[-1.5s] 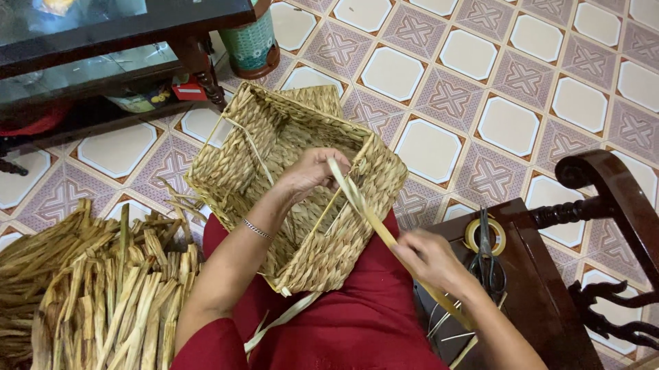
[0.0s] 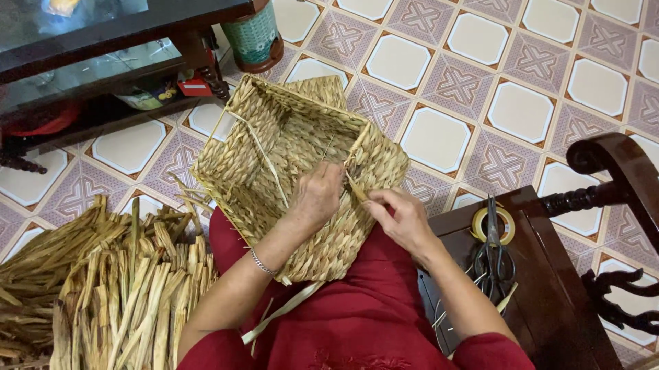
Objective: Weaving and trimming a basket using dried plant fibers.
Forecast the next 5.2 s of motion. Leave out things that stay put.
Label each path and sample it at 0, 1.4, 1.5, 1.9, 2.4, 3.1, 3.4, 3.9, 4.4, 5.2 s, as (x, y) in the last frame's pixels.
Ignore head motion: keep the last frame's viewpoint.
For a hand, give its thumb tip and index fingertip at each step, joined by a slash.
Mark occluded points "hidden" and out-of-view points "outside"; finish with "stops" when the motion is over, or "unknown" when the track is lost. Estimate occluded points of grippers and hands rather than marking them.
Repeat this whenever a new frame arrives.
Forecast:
woven fiber basket: (297, 180) (294, 184) (299, 181) (315, 171) (308, 178) (296, 178) (296, 174) stops
long dried fiber strand: (366, 200) (364, 231) (377, 237) (400, 245) (403, 256) (412, 259) (398, 256) stops
large black scissors: (493, 245) (493, 245) (493, 245) (502, 240) (493, 240) (505, 224) (494, 230) (420, 203) (406, 201) (402, 204)
left hand: (338, 172)/(337, 174) (336, 167)/(339, 164) (341, 165)/(341, 162) (344, 160)/(342, 156) (336, 164)/(335, 158) (336, 168)/(335, 159) (335, 168)/(336, 159) (334, 168)/(334, 157) (336, 167)/(337, 161) (341, 170)/(341, 157)
right hand: (369, 209)/(371, 197) (370, 238)/(374, 234) (390, 230)/(389, 233) (480, 253)/(485, 251) (484, 263)/(500, 254) (492, 232)/(513, 218) (472, 228)/(501, 207) (420, 230)/(438, 195) (427, 228)/(426, 196) (411, 235)/(419, 196)

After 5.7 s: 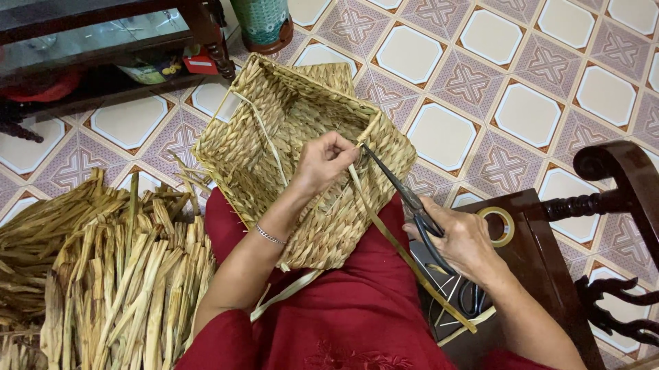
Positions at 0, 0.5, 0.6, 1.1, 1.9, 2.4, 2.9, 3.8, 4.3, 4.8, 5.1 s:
long dried fiber strand: (398, 248) (404, 254) (403, 255) (403, 256) (401, 253) (378, 222) (374, 222) (430, 156) (473, 239) (356, 172) (351, 165)
large black scissors: (411, 199) (412, 202) (413, 201) (503, 226) (494, 247) (493, 254) stops
left hand: (352, 149)/(347, 156) (349, 149)/(350, 152) (352, 147)/(352, 153) (355, 148)/(355, 151) (342, 180)/(351, 147) (356, 146)/(350, 126) (354, 142)/(347, 148) (358, 168)/(351, 143) (334, 164)/(341, 154) (338, 166)/(345, 156) (340, 166)/(347, 156)
right hand: (409, 230)/(422, 196) (411, 232)/(420, 198) (413, 233)/(423, 199) (486, 234)/(507, 231) (482, 262)/(503, 248) (377, 213)/(374, 205) (370, 224)/(385, 234) (390, 146)/(374, 154) (460, 254)/(461, 224) (356, 187)/(357, 170) (360, 171)/(354, 162)

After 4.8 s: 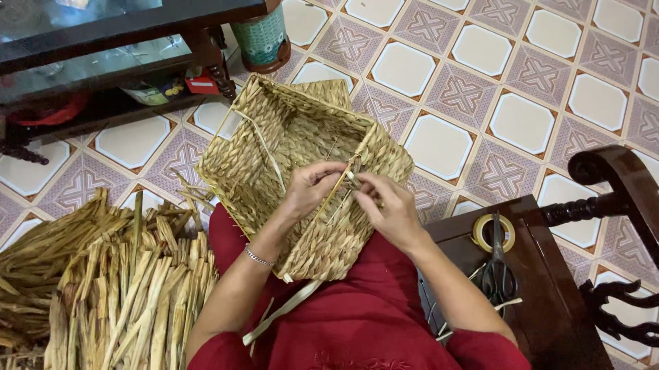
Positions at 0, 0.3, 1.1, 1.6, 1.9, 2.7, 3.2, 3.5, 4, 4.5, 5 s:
long dried fiber strand: (355, 181) (350, 175) (353, 176) (358, 179) (359, 178) (351, 178) (374, 187) (366, 191) (366, 187) (362, 188) (359, 179)
left hand: (337, 176)/(344, 166) (339, 176)/(346, 166) (341, 168)/(342, 165) (338, 170)/(343, 162) (335, 161)/(338, 157) (337, 173)/(343, 161) (329, 156)/(327, 153) (339, 171)/(342, 175) (335, 162)/(337, 166) (336, 171)/(338, 174) (331, 163)/(331, 157)
right hand: (356, 196)/(356, 179) (359, 180)/(352, 172) (353, 186)/(362, 176) (367, 183)/(370, 181) (365, 189)/(366, 179) (361, 185)/(362, 185) (384, 198)/(384, 191) (372, 196)/(374, 192) (374, 199)/(378, 191) (372, 202)/(371, 200) (374, 199)/(375, 194)

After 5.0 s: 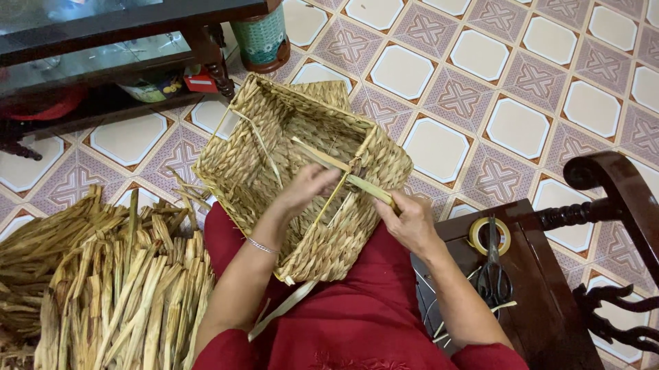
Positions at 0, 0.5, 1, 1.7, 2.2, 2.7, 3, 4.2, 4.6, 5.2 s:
long dried fiber strand: (360, 182) (345, 173) (311, 168) (231, 171) (396, 306) (389, 304) (390, 303) (393, 287) (394, 288) (388, 270)
left hand: (333, 165)/(333, 160) (290, 140)/(300, 138) (275, 145)/(279, 146) (198, 167)/(206, 160) (336, 280)/(328, 285) (333, 166)/(340, 155) (342, 173)/(347, 168) (343, 167)/(344, 165) (338, 160)/(336, 142) (337, 165)/(334, 153)
right hand: (376, 201)/(377, 197) (377, 208)/(380, 194) (374, 208)/(376, 184) (365, 187)/(365, 176) (376, 174)/(363, 183) (359, 178)/(361, 176) (359, 182)/(359, 184) (358, 191)/(359, 189) (360, 192)/(362, 190) (354, 195)/(357, 193)

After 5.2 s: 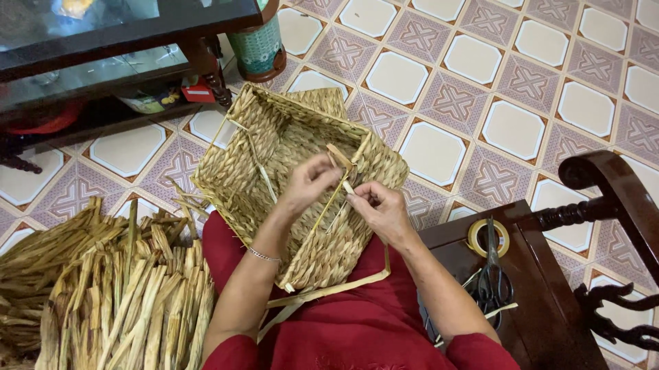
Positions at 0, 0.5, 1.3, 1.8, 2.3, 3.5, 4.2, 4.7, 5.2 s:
long dried fiber strand: (386, 272) (373, 247) (374, 247) (401, 247) (463, 281) (390, 164) (380, 152) (372, 151) (367, 153)
left hand: (333, 168)/(330, 157) (305, 150)/(306, 141) (345, 176)/(339, 186) (345, 193)/(305, 140) (371, 218)/(387, 187) (354, 150)/(357, 144) (357, 157)/(354, 154) (356, 153)/(352, 155) (358, 155)/(362, 146)
right hand: (351, 198)/(353, 196) (352, 198)/(353, 199) (350, 196)/(354, 197) (392, 228)/(396, 235) (482, 287)/(479, 290) (394, 171)/(389, 166) (385, 155)/(389, 157) (379, 154)/(382, 155) (374, 154)/(379, 158)

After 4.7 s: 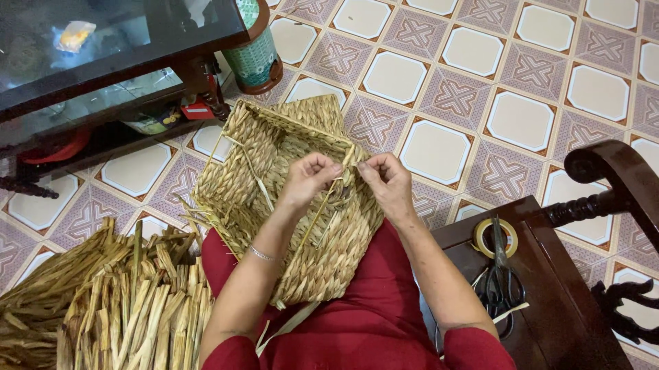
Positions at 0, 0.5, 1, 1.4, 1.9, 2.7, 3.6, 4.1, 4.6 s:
long dried fiber strand: (355, 163) (350, 166) (350, 164) (346, 168) (398, 210) (413, 204) (420, 220) (400, 259) (321, 258)
left hand: (339, 166)/(335, 168) (341, 168)/(345, 158) (341, 172)/(346, 162) (340, 166)/(345, 156) (313, 167)/(320, 162) (308, 158)/(313, 154) (339, 167)/(334, 141) (340, 168)/(334, 173) (347, 189)/(334, 168)
right hand: (362, 166)/(365, 166) (357, 166)/(363, 170) (355, 165)/(364, 171) (353, 163)/(360, 168) (367, 170)/(370, 172) (393, 184)/(393, 189) (421, 226)/(428, 224) (402, 265)/(421, 279) (340, 274)/(331, 262)

